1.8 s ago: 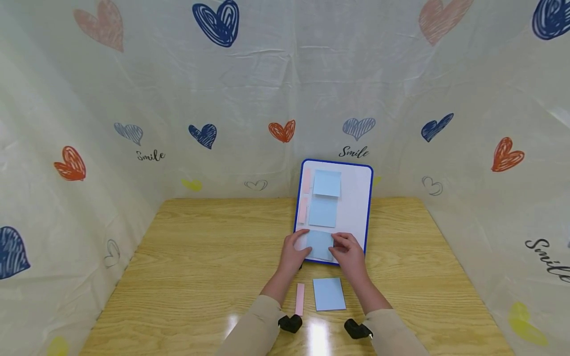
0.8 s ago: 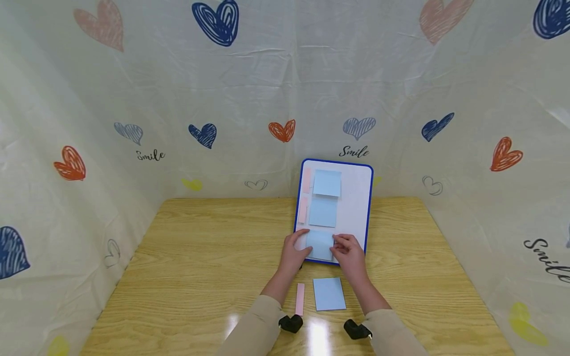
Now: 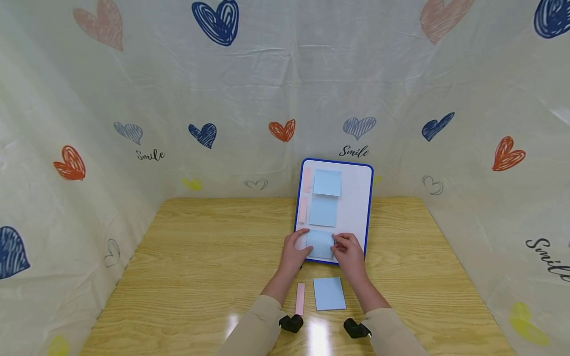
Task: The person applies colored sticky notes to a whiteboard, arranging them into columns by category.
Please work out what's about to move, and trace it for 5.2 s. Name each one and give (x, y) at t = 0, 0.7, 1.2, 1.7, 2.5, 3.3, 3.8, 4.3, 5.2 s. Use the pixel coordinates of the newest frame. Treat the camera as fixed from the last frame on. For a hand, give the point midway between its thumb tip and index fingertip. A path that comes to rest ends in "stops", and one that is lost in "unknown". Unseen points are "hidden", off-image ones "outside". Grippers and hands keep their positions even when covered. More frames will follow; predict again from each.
narrow yellow sticky note pad: hidden hidden hidden hidden (369, 295) (369, 295) (363, 296) (359, 299) (358, 298)
right hand: (330, 243) (325, 244) (316, 251) (318, 258) (350, 273) (371, 289) (361, 296) (358, 299) (358, 302)

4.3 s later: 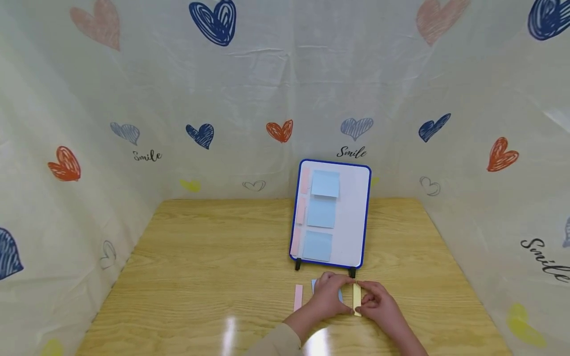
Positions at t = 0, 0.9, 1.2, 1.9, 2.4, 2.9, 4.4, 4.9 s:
narrow yellow sticky note: hidden hidden (356, 297) (355, 294) (357, 289) (358, 287) (360, 273) (356, 260)
left hand: (354, 301) (355, 299) (355, 298) (355, 296) (355, 296) (354, 297) (354, 282) (352, 265)
right hand: (356, 300) (356, 302) (358, 300) (356, 296) (359, 293) (360, 291) (366, 278) (358, 263)

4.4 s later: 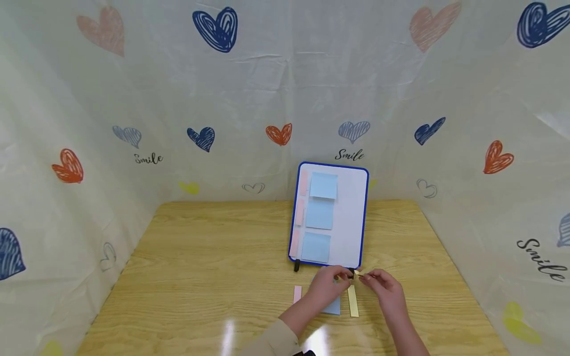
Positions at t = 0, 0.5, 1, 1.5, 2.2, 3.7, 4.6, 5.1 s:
narrow yellow sticky note: (358, 273) (354, 260) (353, 244) (354, 220) (348, 194) (345, 190) stops
left hand: (352, 282) (351, 265) (350, 242) (343, 211) (339, 177) (340, 173) stops
right hand: (364, 278) (356, 263) (354, 238) (355, 214) (348, 189) (344, 185) (344, 187) (344, 189)

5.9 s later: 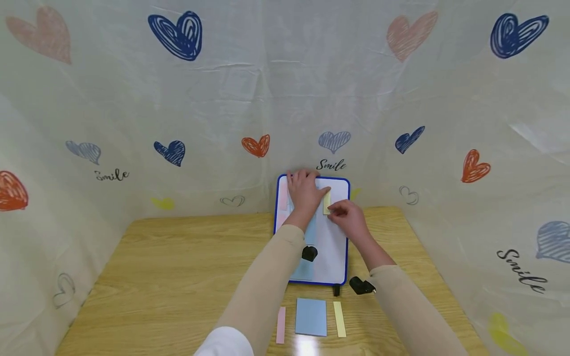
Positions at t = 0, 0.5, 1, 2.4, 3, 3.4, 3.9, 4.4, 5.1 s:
left hand: (322, 180) (321, 180) (326, 207) (334, 317) (339, 319) stops
right hand: (327, 214) (335, 231) (343, 252) (346, 315) (344, 313) (343, 313) (342, 314) (341, 312) (339, 316)

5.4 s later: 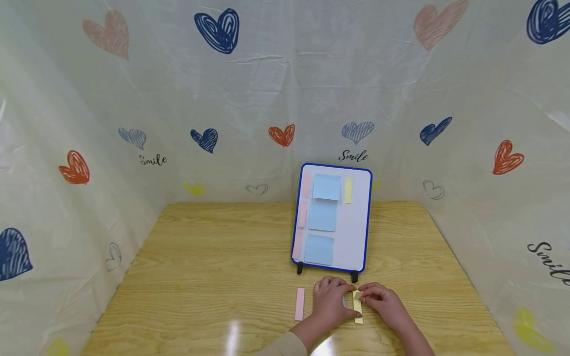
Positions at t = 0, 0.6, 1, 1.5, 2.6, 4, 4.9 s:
narrow yellow sticky note: (358, 294) (363, 290) (364, 289) (367, 287) (370, 277) (356, 243) (346, 222)
left hand: (358, 305) (358, 305) (358, 305) (357, 304) (357, 291) (354, 238) (345, 222)
right hand: (359, 301) (362, 299) (363, 296) (365, 292) (371, 283) (356, 236) (347, 216)

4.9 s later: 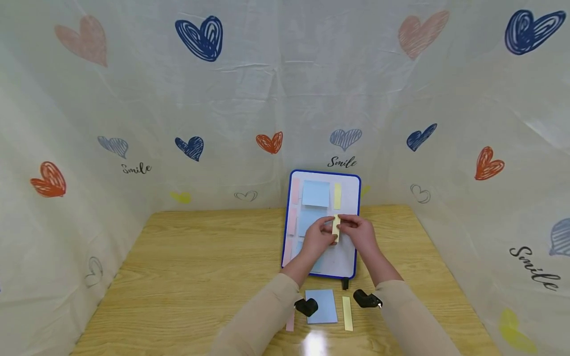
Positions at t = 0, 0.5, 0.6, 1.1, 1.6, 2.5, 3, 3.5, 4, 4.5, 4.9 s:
left hand: (335, 228) (334, 227) (334, 227) (334, 227) (335, 228) (335, 228) (338, 239) (344, 261) (346, 284) (346, 304) (346, 309)
right hand: (337, 222) (337, 220) (337, 220) (336, 220) (337, 229) (331, 239) (336, 243) (345, 261) (347, 289) (346, 314) (345, 316)

